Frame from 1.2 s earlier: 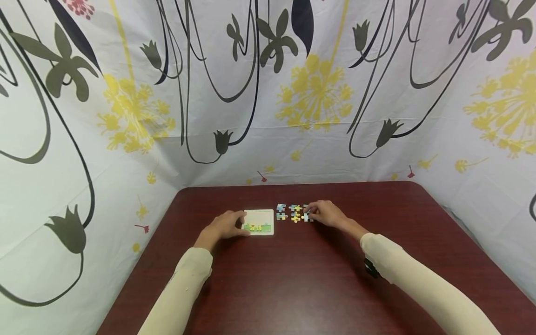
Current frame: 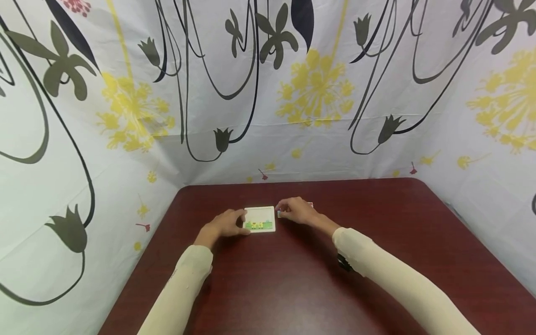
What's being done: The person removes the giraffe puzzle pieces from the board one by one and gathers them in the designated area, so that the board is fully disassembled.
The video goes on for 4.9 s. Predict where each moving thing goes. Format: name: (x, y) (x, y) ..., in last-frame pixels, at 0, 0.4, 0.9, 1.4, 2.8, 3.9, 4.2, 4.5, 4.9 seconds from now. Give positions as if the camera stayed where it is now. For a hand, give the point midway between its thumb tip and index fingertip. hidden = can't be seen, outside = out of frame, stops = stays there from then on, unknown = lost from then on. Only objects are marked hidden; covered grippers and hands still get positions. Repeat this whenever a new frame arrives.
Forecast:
green corner puzzle piece with yellow patch: (249, 225) (249, 225) (249, 225) (248, 224) (280, 220) (282, 225) stops
right hand: (282, 213) (264, 220) (256, 224) (256, 223) (287, 216) (277, 220) (270, 220) (264, 224) (263, 225)

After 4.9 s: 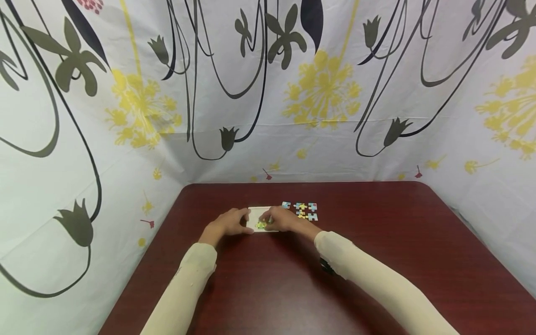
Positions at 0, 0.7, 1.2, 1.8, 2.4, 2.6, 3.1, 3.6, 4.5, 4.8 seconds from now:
yellow and green giraffe puzzle piece: (261, 225) (261, 224) (265, 219) (287, 217) (298, 224) stops
right hand: (267, 225) (265, 224) (270, 217) (293, 214) (304, 221) (305, 222) (305, 224) (293, 220) (276, 224) (276, 226)

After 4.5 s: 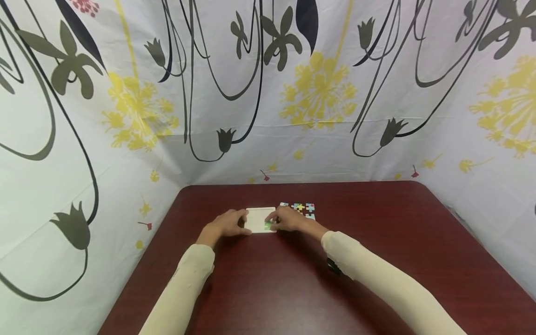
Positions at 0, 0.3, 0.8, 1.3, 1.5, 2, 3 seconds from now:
green corner puzzle piece: (269, 226) (269, 226) (269, 225) (269, 224) (269, 223) (285, 220) (311, 225)
right hand: (273, 225) (273, 226) (273, 226) (273, 224) (274, 221) (291, 215) (314, 223)

